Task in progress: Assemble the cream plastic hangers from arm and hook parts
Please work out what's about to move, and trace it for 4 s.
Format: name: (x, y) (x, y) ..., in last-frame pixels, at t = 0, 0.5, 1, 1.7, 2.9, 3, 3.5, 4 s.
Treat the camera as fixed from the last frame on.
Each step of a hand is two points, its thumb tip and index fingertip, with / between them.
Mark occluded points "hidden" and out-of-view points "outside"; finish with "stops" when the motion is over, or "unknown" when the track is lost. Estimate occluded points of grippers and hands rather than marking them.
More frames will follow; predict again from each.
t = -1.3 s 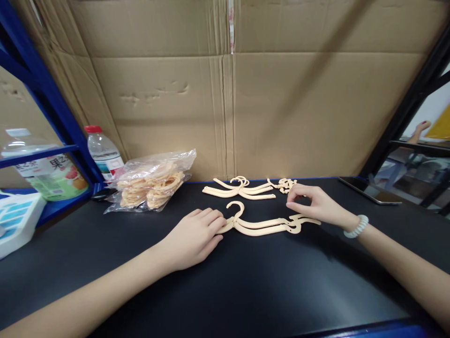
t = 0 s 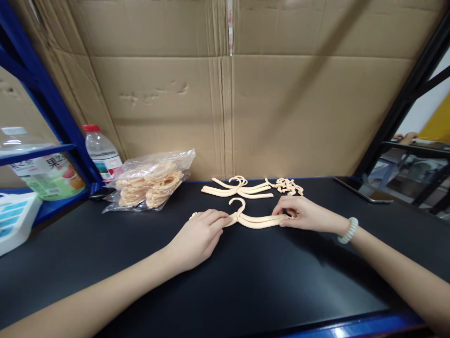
left hand: (220, 230)/(233, 223) (222, 232)/(236, 220) (222, 233)/(236, 218) (228, 246)/(241, 245) stops
right hand: (277, 223)/(274, 219) (278, 224)/(275, 217) (288, 188)/(286, 193) (293, 180)/(293, 185) (290, 183)/(290, 188) (290, 183)/(290, 188) (286, 192)/(282, 192) (282, 199)/(274, 193)

